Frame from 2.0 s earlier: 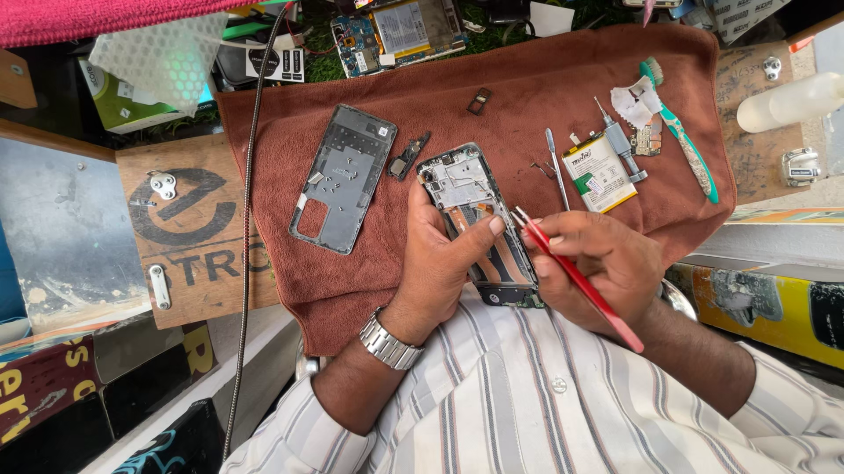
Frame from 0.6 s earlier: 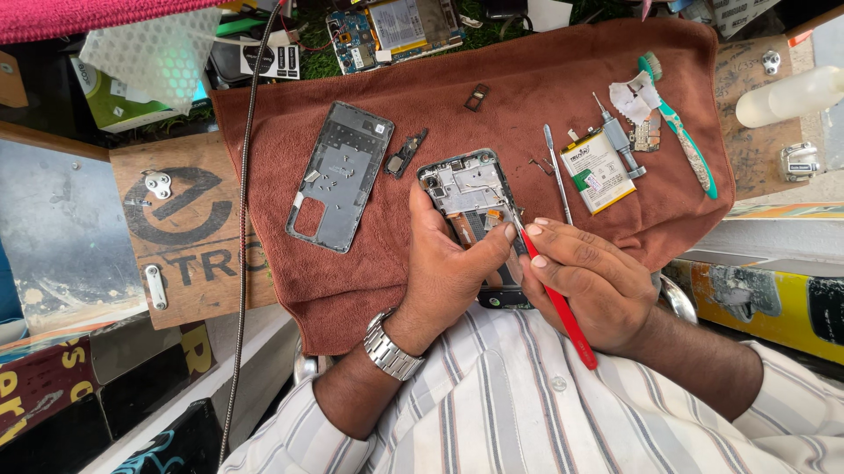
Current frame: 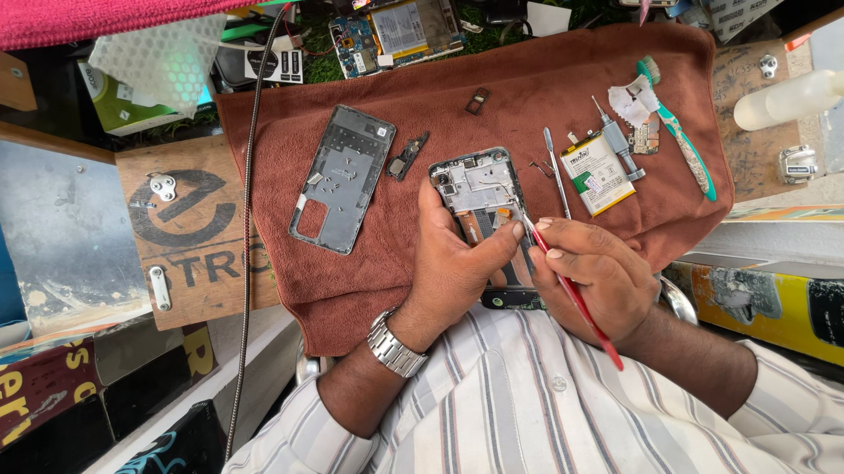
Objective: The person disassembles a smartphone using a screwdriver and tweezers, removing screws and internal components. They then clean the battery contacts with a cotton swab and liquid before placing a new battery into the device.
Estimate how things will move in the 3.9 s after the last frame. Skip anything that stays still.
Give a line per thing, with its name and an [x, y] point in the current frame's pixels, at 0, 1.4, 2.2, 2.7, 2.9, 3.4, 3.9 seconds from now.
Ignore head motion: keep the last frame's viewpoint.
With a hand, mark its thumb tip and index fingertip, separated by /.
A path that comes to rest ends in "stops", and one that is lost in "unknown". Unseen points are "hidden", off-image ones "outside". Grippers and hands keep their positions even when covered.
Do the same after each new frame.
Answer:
opened smartphone chassis: [485, 226] [507, 221] [468, 216] stops
red tweezers: [570, 287] [606, 273] [580, 261] [557, 253] [555, 252] [550, 255] [559, 252]
left hand: [515, 228]/[477, 181] [516, 237]/[479, 213] [496, 214]/[447, 182] [491, 210]/[444, 179] [488, 209]/[438, 170] [490, 210]/[442, 177] [494, 213]/[449, 186]
right hand: [530, 251]/[556, 254] [552, 227]/[559, 218] [541, 220]/[543, 213] [514, 227]/[527, 213] [511, 225]/[524, 213] [510, 225]/[524, 212] [517, 224]/[533, 216]

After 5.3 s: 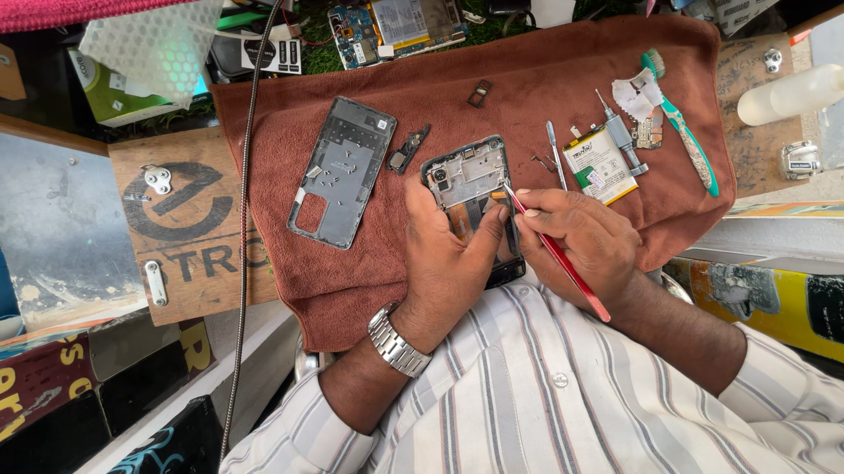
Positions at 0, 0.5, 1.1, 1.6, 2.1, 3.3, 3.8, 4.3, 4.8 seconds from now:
opened smartphone chassis: [475, 212] [477, 214] [454, 196] [454, 203] [453, 196] [471, 210] stops
red tweezers: [558, 254] [568, 243] [663, 134] [661, 135] [652, 133] [657, 153] stops
metal pry tool: [558, 158] [558, 158] [558, 158] [558, 158] [558, 158] [601, 185] [580, 163] [582, 161] [556, 189]
left hand: [501, 208]/[458, 179] [500, 209]/[458, 179] [454, 186]/[427, 164] [457, 189]/[430, 167] [454, 186]/[426, 166] [462, 213]/[421, 154] [458, 212]/[466, 185] [463, 211]/[479, 185] [463, 212]/[474, 188]
right hand: [518, 220]/[536, 217] [523, 220]/[532, 211] [654, 151]/[679, 130] [655, 145]/[667, 130] [628, 151]/[632, 141] [582, 164]/[555, 169] [519, 173]/[515, 165] [509, 174]/[517, 168] [490, 178]/[507, 175]

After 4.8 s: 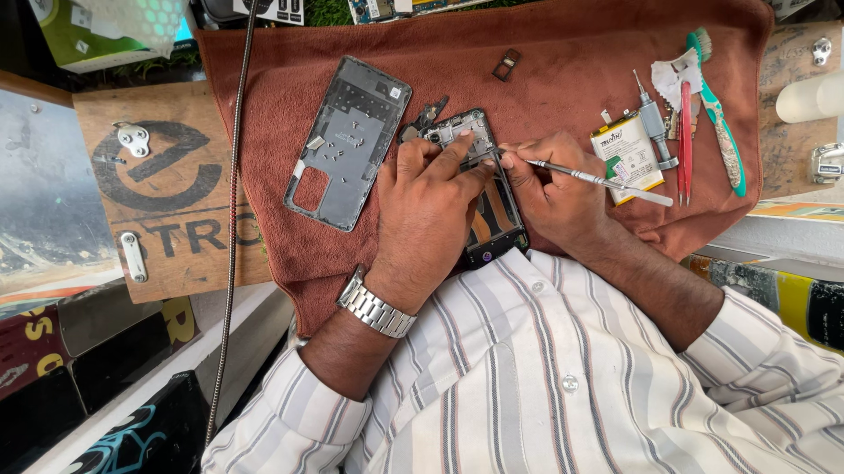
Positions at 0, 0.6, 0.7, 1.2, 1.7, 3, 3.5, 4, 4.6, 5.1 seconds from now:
metal pry tool: [584, 176] [554, 143] [596, 127] [582, 201] [580, 194] [605, 119] [603, 141] [595, 168] [606, 117] [604, 123]
right hand: [506, 158]/[525, 155] [506, 150]/[514, 147] [511, 141]/[520, 140] [508, 167]/[530, 170] [504, 167]/[524, 171] [518, 152]/[530, 145] [516, 156]/[532, 151] [512, 159]/[527, 158] [512, 152]/[528, 145] [507, 151]/[523, 146]

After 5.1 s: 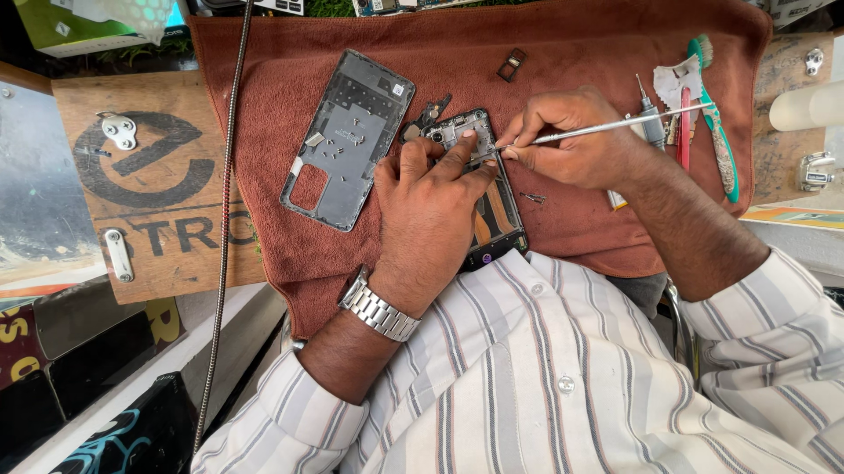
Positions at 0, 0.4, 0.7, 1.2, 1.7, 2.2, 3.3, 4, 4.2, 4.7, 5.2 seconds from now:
opened smartphone chassis: [479, 188] [479, 188] [476, 188] [477, 188] [481, 190] [480, 190] [480, 188] [481, 189] [486, 192] [485, 198] [510, 212]
metal pry tool: [608, 126] [568, 188] [567, 181] [592, 174] [613, 122] [610, 86] [579, 62] [618, 64] [693, 71] [717, 178] [827, 179]
left hand: [470, 188]/[492, 168] [468, 193]/[489, 169] [467, 190]/[486, 168] [470, 188]/[489, 166] [472, 192]/[491, 170] [468, 190]/[491, 170] [468, 189]/[489, 169] [471, 190]/[492, 172] [474, 192]/[497, 173] [473, 203]/[448, 116] [504, 223]/[492, 167]
right hand: [511, 152]/[528, 147] [509, 166]/[524, 161] [509, 164]/[518, 161] [508, 163]/[522, 160] [514, 155]/[529, 148] [510, 151]/[528, 136] [500, 134]/[515, 126] [506, 135]/[522, 127] [546, 102]/[554, 119] [562, 197]/[573, 198] [614, 181]/[611, 173]

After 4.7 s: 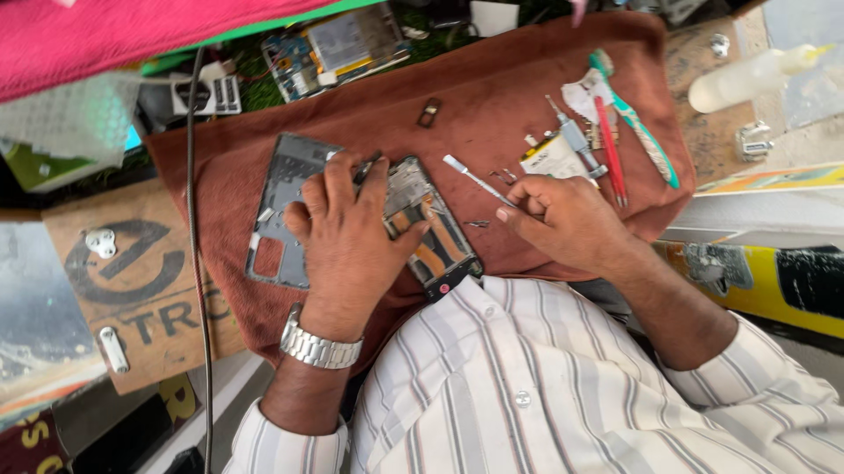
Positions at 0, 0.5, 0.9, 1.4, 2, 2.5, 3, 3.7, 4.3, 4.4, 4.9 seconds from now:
opened smartphone chassis: [430, 228] [449, 237] [416, 222] [440, 290] outside [505, 382] [486, 327] [485, 325] [488, 326] [490, 327] [484, 323]
red tweezers: [611, 150] [611, 150] [611, 150] [683, 143] [738, 182] [737, 311] [667, 340] [655, 277] [656, 307] [657, 311] [686, 282]
metal pry tool: [501, 198] [552, 183] [497, 189] stops
left hand: [422, 233]/[382, 162] [445, 248]/[427, 200] [384, 183]/[388, 165] [367, 186]/[483, 199] [350, 416]/[657, 390] [409, 260]/[582, 291] [410, 224]/[547, 216] [416, 220]/[552, 229] [420, 223]/[552, 231] [423, 221]/[550, 236] [420, 216]/[542, 232]
right hand: [506, 215]/[519, 215] [552, 194]/[551, 187] [637, 181]/[652, 167] [662, 170]/[680, 133] [766, 189]/[744, 188] [812, 323]/[781, 292] [599, 322]/[617, 315] [616, 300]/[614, 281] [601, 319]/[605, 296] [619, 332]/[618, 316] [671, 291]/[676, 274]

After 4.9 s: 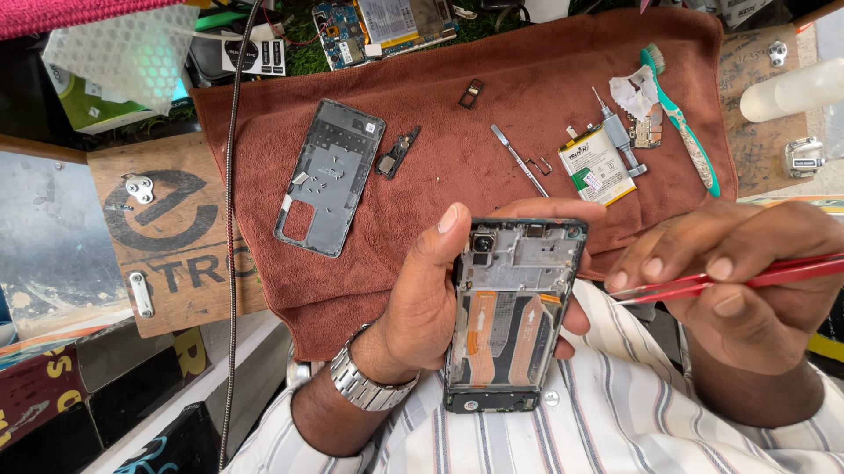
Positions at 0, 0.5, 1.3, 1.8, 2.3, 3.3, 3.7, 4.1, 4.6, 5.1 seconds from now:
opened smartphone chassis: [512, 315] [498, 301] [351, 201] [421, 208] [463, 208] [453, 196] stops
red tweezers: [732, 280] [748, 298] [571, 203] [556, 205] [561, 188] [565, 268] [582, 237] [575, 229] stops
small thin flex strip: [539, 166] [539, 166] [539, 166] [539, 166] [539, 166] [533, 216] [529, 226] [523, 223] stops
left hand: [450, 199]/[575, 222] [432, 176]/[547, 194] [246, 137]/[347, 123] [410, 164]/[398, 149] [466, 196]/[446, 141] [519, 233]/[520, 224] [514, 235]/[508, 225] [512, 229]/[491, 222] [516, 230]/[511, 212] [515, 229]/[512, 210]
right hand: [714, 289]/[721, 272] [677, 252]/[715, 246] [560, 210]/[555, 192] [550, 216]/[555, 200] [549, 191]/[552, 160] [549, 221]/[554, 222] [543, 228]/[542, 217] [536, 234]/[532, 219] [531, 232]/[528, 220] [529, 230]/[529, 217]

